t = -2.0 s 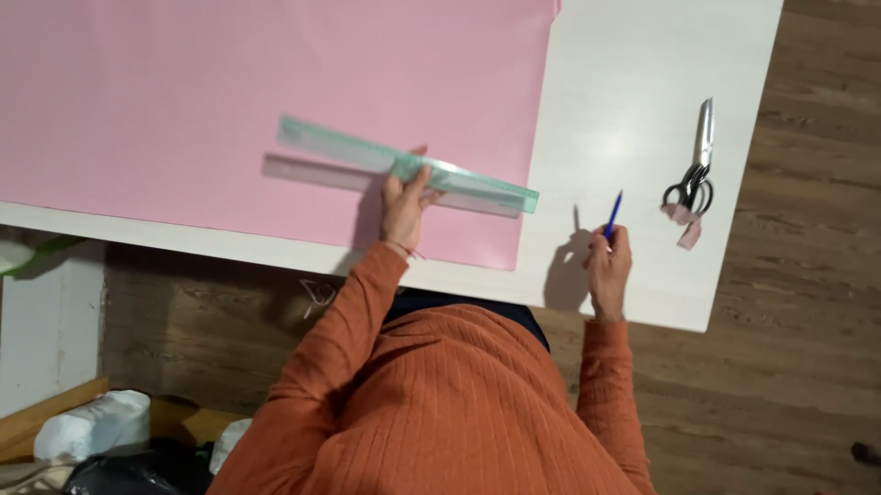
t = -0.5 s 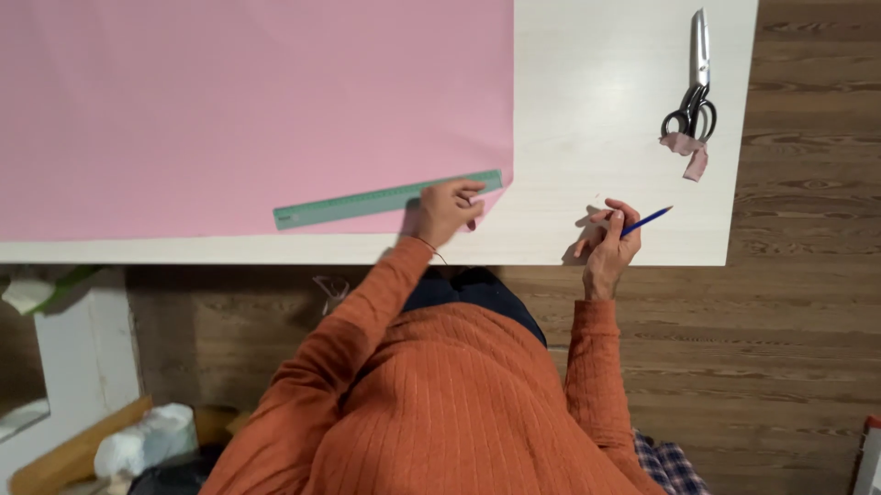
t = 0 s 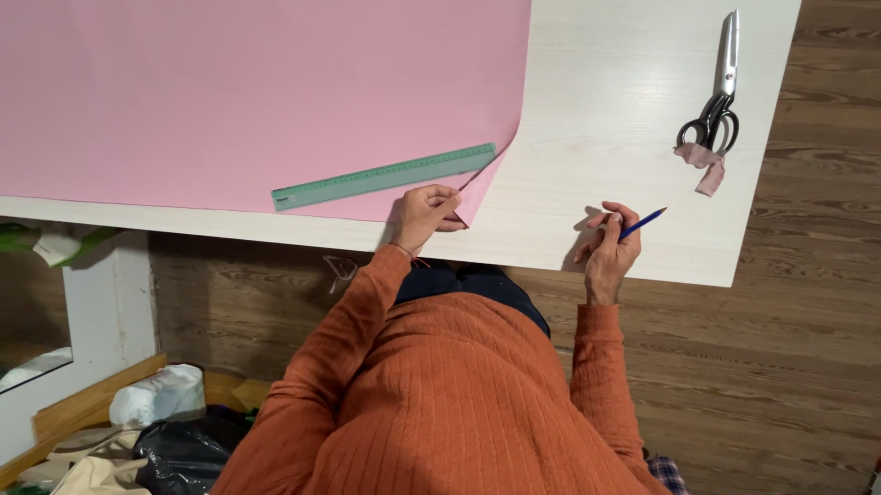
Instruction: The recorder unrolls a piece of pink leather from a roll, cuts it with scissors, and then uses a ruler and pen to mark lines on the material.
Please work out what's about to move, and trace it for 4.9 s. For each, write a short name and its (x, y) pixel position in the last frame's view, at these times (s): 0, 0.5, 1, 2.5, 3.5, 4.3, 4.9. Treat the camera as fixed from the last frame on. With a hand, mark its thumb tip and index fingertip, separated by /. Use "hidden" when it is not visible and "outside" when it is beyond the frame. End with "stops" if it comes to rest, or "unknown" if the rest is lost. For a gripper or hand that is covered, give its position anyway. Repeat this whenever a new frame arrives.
green transparent ruler: (384, 177) (384, 177) (384, 177) (382, 193) (383, 202) (453, 127) (447, 126)
blue pen: (639, 226) (636, 226) (634, 226) (532, 233) (505, 260) (475, 273) (473, 263)
pink leather sheet: (255, 99) (248, 97) (245, 99) (239, 111) stops
left hand: (458, 200)/(457, 195) (443, 213)/(441, 202) (436, 211)/(436, 207) (381, 229)/(381, 201) (379, 232)/(375, 204) (457, 153)/(465, 83) (455, 162)/(461, 82)
right hand: (622, 214)/(609, 205) (619, 216)/(605, 206) (616, 215)/(604, 206) (518, 225)/(528, 217) (495, 231)/(511, 219) (452, 247)/(486, 262) (452, 234)/(484, 255)

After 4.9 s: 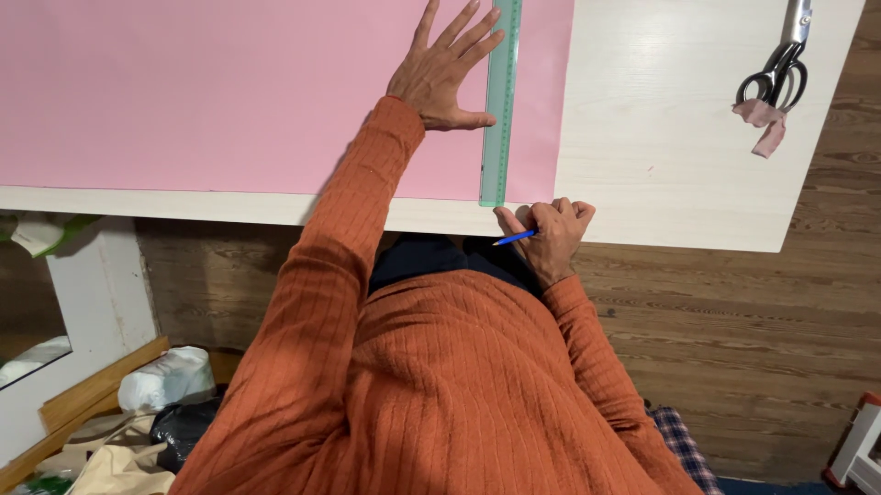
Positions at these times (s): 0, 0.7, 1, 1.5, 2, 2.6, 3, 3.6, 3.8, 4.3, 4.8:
green transparent ruler: (501, 85) (501, 81) (502, 68) (501, 57) (500, 43) (501, 25) (501, 23) (502, 22) (503, 24) (503, 31) (400, 56)
blue pen: (518, 238) (530, 227) (585, 144) outside outside outside outside outside outside outside (621, 129)
left hand: (494, 127)/(502, 32) (495, 128)/(502, 32) (494, 126)/(502, 29) (490, 121)/(497, 33) (488, 114)/(494, 29) (492, 95)/(495, 19) (493, 95)/(498, 18) (493, 93)/(499, 17) (492, 97)/(499, 19) (494, 103)/(499, 23) (397, 122)/(394, 35)
right hand: (494, 207)/(529, 229) (494, 224)/(532, 216) (582, 170)/(586, 139) outside outside outside outside outside outside outside (622, 72)/(611, 68)

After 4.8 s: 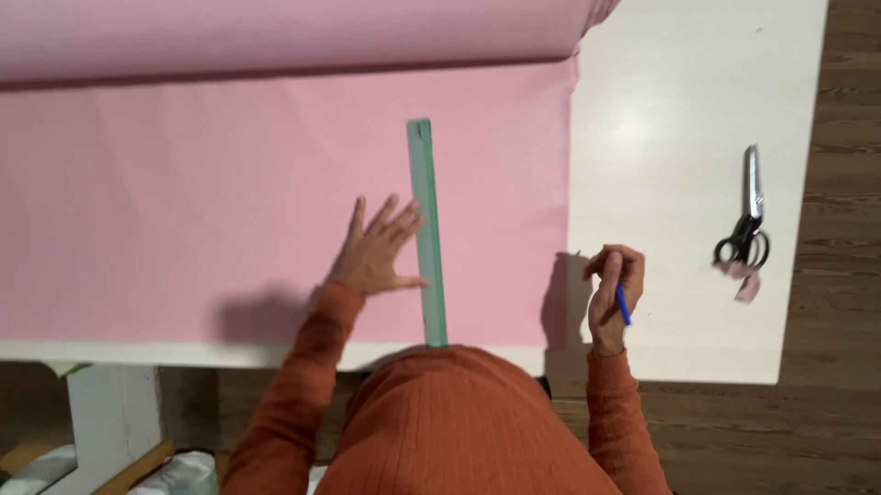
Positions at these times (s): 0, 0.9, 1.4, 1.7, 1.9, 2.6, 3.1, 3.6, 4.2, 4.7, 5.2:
green transparent ruler: (427, 231) (376, 245) (374, 247) (377, 245) (377, 238) (372, 227) (370, 220) (370, 220) (370, 222) (372, 238) (281, 235)
blue pen: (621, 297) (408, 370) (412, 369) (415, 368) (419, 373) (406, 156) (392, 155) (392, 155) (396, 157) (470, 257) (383, 368)
left hand: (426, 285)/(422, 217) (373, 285)/(373, 211) (374, 286)/(373, 210) (379, 285)/(373, 210) (373, 286)/(374, 209) (361, 286)/(368, 218) (360, 279)/(364, 213) (359, 279)/(364, 213) (361, 280)/(365, 215) (366, 287)/(366, 220) (278, 284)/(279, 212)
right hand: (616, 251)/(606, 246) (371, 356)/(407, 341) (376, 354)/(408, 342) (378, 354)/(413, 341) (400, 348)/(418, 334) (390, 133)/(404, 139) (379, 131)/(389, 142) (382, 130)/(390, 141) (386, 132)/(395, 142) (467, 212)/(459, 208) (375, 327)/(383, 322)

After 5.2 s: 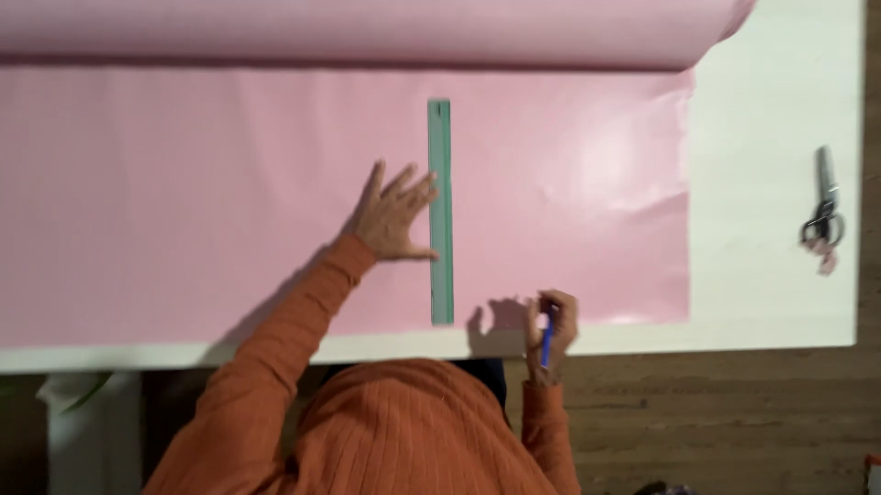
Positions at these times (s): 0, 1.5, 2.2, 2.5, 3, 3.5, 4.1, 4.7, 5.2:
green transparent ruler: (440, 210) (402, 228) (392, 215) (392, 207) (395, 201) (397, 203) (369, 217) (297, 232) (294, 238)
blue pen: (548, 337) (444, 348) (437, 136) (422, 143) (422, 142) (425, 142) (510, 230) (356, 356) (337, 353)
left hand: (439, 258)/(433, 189) (399, 271)/(399, 196) (389, 266)/(387, 198) (387, 263)/(387, 197) (389, 259)/(391, 193) (390, 259)/(393, 193) (363, 270)/(365, 202) (298, 285)/(294, 205) (299, 277)/(294, 201)
right hand: (534, 298)/(543, 292) (410, 338)/(442, 308) (417, 118)/(427, 120) (408, 119)/(420, 129) (413, 118)/(421, 127) (415, 117)/(423, 128) (503, 193)/(505, 193) (315, 366)/(337, 316) (297, 351)/(332, 318)

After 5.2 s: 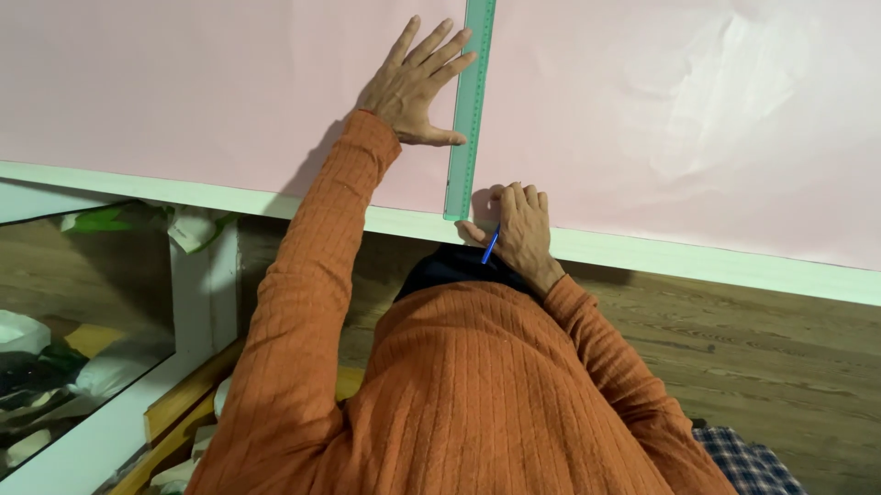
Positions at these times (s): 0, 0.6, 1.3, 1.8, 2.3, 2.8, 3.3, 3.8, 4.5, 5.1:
green transparent ruler: (469, 96) (471, 98) (462, 96) (463, 74) (459, 86) (463, 65) (465, 53) (467, 48) (469, 54) (467, 71)
blue pen: (496, 234) (496, 235) (490, 229) (492, 238) (547, 150) outside outside outside outside (715, 189)
left hand: (463, 145)/(474, 50) (463, 147)/(477, 52) (456, 139)/(466, 45) (456, 138)/(464, 48) (453, 140)/(460, 51) (452, 126)/(463, 37) (451, 123)/(465, 30) (453, 119)/(466, 27) (454, 127)/(469, 30) (458, 147)/(465, 52)
right hand: (455, 224)/(494, 195) (463, 220)/(494, 197) (447, 219)/(494, 188) (462, 220)/(510, 181) (554, 102)/(544, 111) outside outside outside outside (722, 158)/(730, 153)

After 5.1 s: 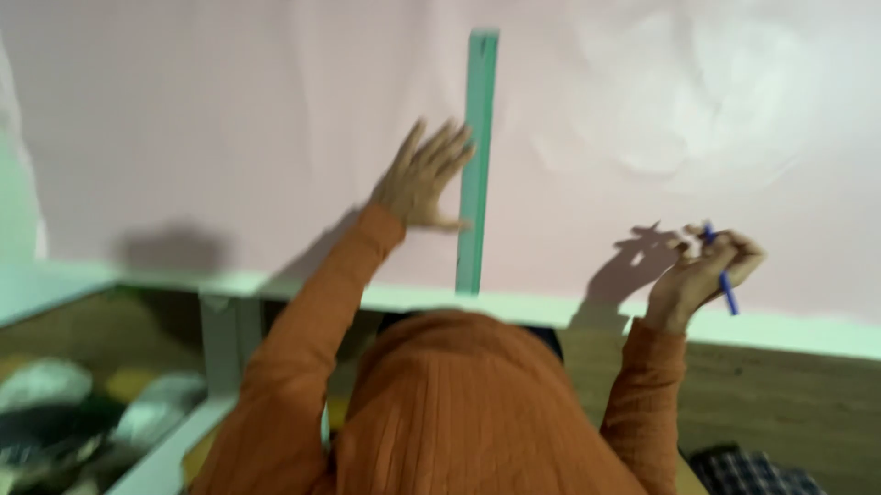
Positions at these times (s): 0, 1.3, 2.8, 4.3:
green transparent ruler: (476, 161) (319, 162) (319, 142) (310, 120)
blue pen: (721, 268) (356, 297) (350, 248) (350, 66)
left hand: (470, 228)/(473, 145) (318, 217)/(320, 131) (316, 215)/(317, 124) (301, 185)/(303, 113)
right hand: (726, 238)/(734, 235) (325, 285)/(351, 255) (347, 216)/(350, 209) (338, 35)/(346, 49)

